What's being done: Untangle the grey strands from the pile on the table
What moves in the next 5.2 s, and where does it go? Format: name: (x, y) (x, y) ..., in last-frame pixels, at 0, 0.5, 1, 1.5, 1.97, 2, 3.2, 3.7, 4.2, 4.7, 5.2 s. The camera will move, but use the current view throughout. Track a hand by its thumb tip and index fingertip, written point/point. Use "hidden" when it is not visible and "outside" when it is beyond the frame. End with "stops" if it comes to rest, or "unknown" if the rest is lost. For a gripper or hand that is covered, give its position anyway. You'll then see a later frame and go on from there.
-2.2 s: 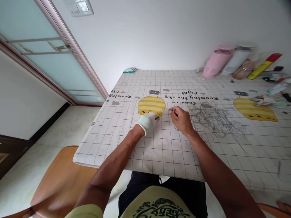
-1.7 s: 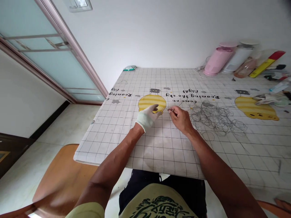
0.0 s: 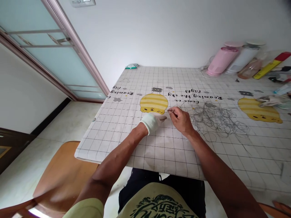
thin grey strand: (167, 114) (165, 109) (166, 109) (166, 109) (166, 112) (166, 112) (141, 87) (135, 82) (129, 80) stops
right hand: (170, 112)/(168, 112) (172, 110)/(170, 111) (174, 109)/(172, 110) (172, 110)/(170, 112) (169, 112)/(168, 113) (169, 112)/(168, 113) (142, 82)/(143, 82) (137, 80)/(140, 81) (156, 85)/(158, 86) (190, 107)/(192, 109) (189, 105)/(191, 107)

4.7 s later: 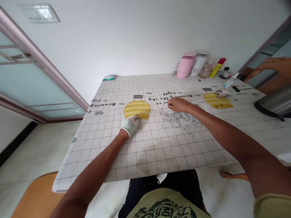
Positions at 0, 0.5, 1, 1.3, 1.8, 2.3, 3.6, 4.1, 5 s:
left hand: (139, 118)/(141, 121) (138, 118)/(140, 120) (145, 112)/(146, 114) (165, 109)/(165, 110) (163, 109)/(165, 109) (158, 105)/(160, 106) (159, 103)/(158, 106) (159, 103)/(159, 105) (162, 106)/(163, 108)
right hand: (169, 108)/(172, 109) (169, 106)/(170, 108) (172, 102)/(173, 104) (172, 103)/(174, 105) (171, 106)/(173, 108) (171, 107)/(173, 109) (162, 120)/(164, 123) (173, 105)/(168, 107) (168, 112)/(169, 116)

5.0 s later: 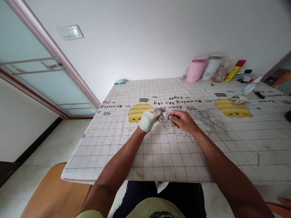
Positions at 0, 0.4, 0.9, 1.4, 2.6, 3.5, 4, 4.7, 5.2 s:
small tangle of grey strands: (167, 120) (167, 120) (167, 121) (165, 121) (167, 120) (164, 123) (162, 126) (146, 129) (148, 128)
left hand: (162, 111)/(164, 112) (158, 109)/(162, 109) (163, 113)/(166, 114) (159, 110)/(160, 115) (160, 110)/(163, 111) (153, 107)/(155, 109) (139, 112)/(140, 114) (141, 120)/(143, 122) (143, 123)/(144, 126)
right hand: (169, 117)/(169, 121) (171, 116)/(176, 122) (170, 116)/(177, 122) (169, 119)/(174, 125) (171, 117)/(179, 122) (169, 124)/(179, 127) (163, 120)/(167, 127) (147, 129)/(149, 131) (149, 124)/(152, 128)

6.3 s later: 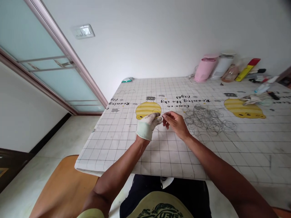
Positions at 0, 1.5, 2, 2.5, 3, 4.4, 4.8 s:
left hand: (155, 113)/(158, 114) (161, 117)/(162, 118) (157, 114)/(159, 113) (156, 116)/(158, 113) (158, 120)/(161, 115) (158, 117)/(159, 117) (163, 119)/(160, 121)
right hand: (164, 115)/(163, 117) (164, 118)/(162, 119) (161, 119)/(160, 121) (163, 117)/(163, 118) (164, 118)/(164, 118) (171, 116)/(171, 114) (169, 116)/(169, 116)

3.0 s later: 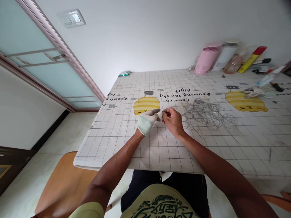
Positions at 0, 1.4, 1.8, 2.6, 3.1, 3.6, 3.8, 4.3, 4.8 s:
left hand: (156, 116)/(160, 110) (156, 112)/(157, 112) (161, 114)/(159, 116) (161, 114)/(160, 116) (143, 102)/(149, 114) (145, 102)/(152, 107) (152, 106)/(157, 108) (149, 107)/(152, 110) (160, 113)/(162, 114)
right hand: (163, 113)/(162, 114) (170, 111)/(170, 109) (168, 111)/(168, 111) (169, 111)/(169, 110) (168, 110)/(169, 110) (169, 107)/(169, 108) (168, 107)/(169, 109) (164, 112)/(165, 114) (162, 114)/(165, 118)

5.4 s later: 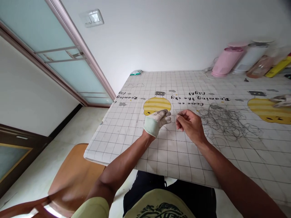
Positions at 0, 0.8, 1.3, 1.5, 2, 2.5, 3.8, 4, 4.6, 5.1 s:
small tangle of grey strands: (174, 119) (174, 121) (176, 123) (175, 123) (170, 125) (171, 124) (176, 116) (182, 119) (182, 120) (176, 118)
left hand: (166, 111)/(167, 112) (176, 125)/(179, 128) (176, 128)/(179, 133) (174, 126)/(177, 132) (171, 120)/(172, 125) (165, 114)/(168, 117) (168, 114)/(170, 120) (168, 120)/(171, 126) (170, 120)/(172, 124) (170, 116)/(171, 121)
right hand: (176, 116)/(178, 118) (177, 115)/(174, 112) (178, 114)/(177, 116) (179, 114)/(178, 115) (174, 122)/(169, 123) (172, 122)/(172, 122) (181, 114)/(176, 113) (183, 113)/(178, 112) (182, 113)/(178, 114) (182, 111)/(177, 116)

